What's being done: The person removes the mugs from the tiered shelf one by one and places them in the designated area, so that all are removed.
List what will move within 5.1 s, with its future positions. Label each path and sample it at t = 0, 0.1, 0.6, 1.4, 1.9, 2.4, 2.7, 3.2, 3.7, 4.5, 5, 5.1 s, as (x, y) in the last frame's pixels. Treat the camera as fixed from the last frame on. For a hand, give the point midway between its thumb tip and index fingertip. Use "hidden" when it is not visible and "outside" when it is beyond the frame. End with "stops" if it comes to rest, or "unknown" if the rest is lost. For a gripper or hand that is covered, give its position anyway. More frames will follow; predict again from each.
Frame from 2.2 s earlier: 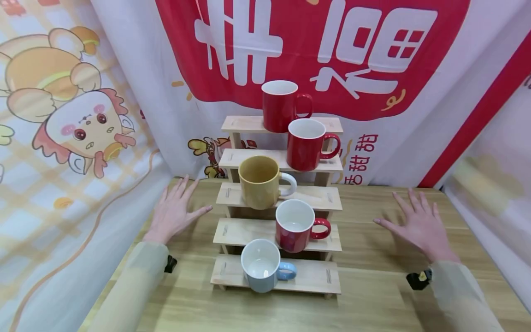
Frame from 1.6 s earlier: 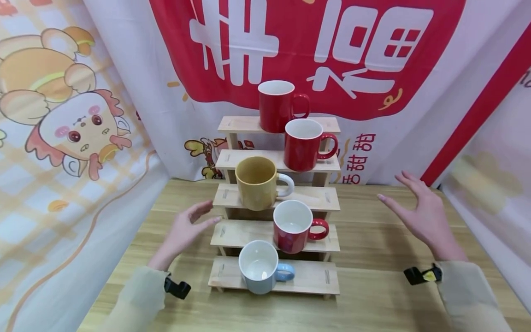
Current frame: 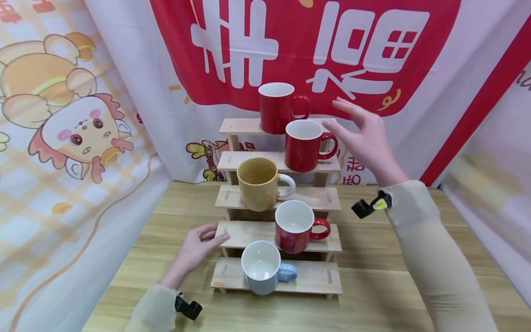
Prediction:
red mug: (277, 107) (277, 107) (277, 107) (277, 107) (287, 101) (331, 88) (360, 94) (377, 127) (369, 160) (357, 187) stops
right hand: (325, 110) (324, 102) (303, 97) (295, 100) (305, 97) (352, 84) (384, 90) (398, 125) (387, 162) (367, 188) (361, 193) (359, 196)

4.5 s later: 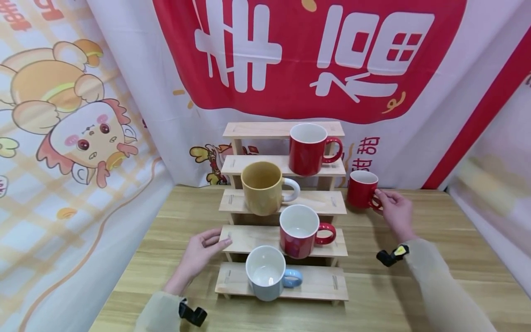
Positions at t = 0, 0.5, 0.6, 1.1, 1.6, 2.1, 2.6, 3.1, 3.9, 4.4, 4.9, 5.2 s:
red mug: (308, 148) (308, 148) (308, 148) (308, 148) (308, 148) (308, 148) (308, 148) (307, 149) (310, 148) (324, 152) (351, 158) (367, 160)
right hand: (372, 191) (366, 196) (364, 199) (363, 201) (369, 164) (346, 148) (327, 140) (325, 139) (328, 142) (345, 147) (372, 154) (391, 157)

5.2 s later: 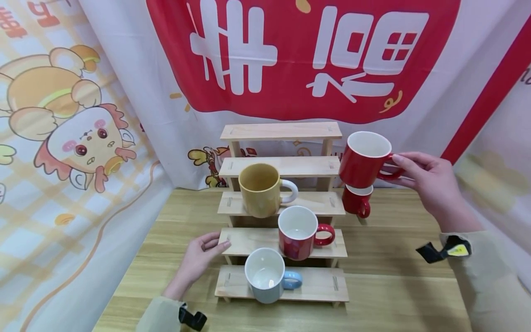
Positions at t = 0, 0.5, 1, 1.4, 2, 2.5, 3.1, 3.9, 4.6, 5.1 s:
red mug: (365, 160) (390, 163) (400, 169) (405, 170) (391, 191) (387, 194) (389, 198) stops
right hand: (389, 156) (414, 164) (421, 171) (420, 173) (400, 191) (397, 194) (394, 203) (391, 204) (389, 172) (334, 171)

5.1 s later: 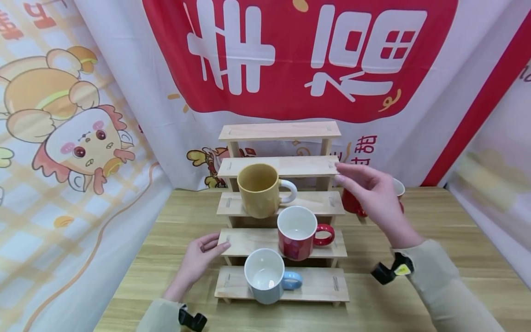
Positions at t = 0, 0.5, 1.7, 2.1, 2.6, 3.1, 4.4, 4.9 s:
yellow mug with white handle: (259, 190) (259, 190) (259, 190) (259, 191) (261, 190) (273, 176) (378, 163) (413, 163)
right hand: (333, 170) (291, 182) (279, 184) (279, 184) (281, 184) (295, 172) (402, 165) (435, 168)

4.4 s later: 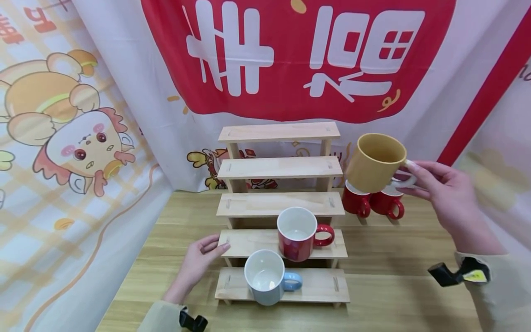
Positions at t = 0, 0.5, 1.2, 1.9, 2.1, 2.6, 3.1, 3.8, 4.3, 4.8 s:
yellow mug with white handle: (376, 162) (411, 162) (435, 182) (421, 194) stops
right hand: (401, 165) (434, 168) (449, 190) (430, 200) (429, 200) (425, 204) (435, 179) (373, 180) (337, 209) (318, 226)

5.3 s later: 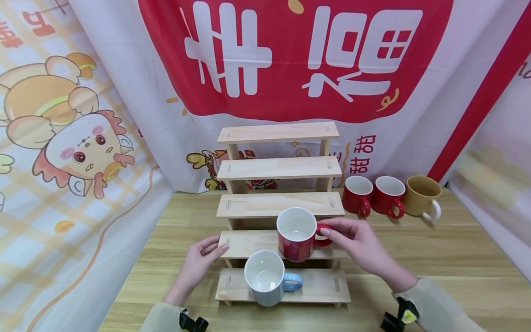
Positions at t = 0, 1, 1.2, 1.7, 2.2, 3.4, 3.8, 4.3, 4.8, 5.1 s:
red mug: (296, 233) (296, 234) (296, 234) (297, 233) (296, 234) (341, 221) (365, 212) (392, 192) (372, 213) (366, 223)
right hand: (315, 228) (316, 228) (316, 227) (316, 228) (317, 228) (367, 218) (392, 213) (418, 199) (390, 215) (382, 224)

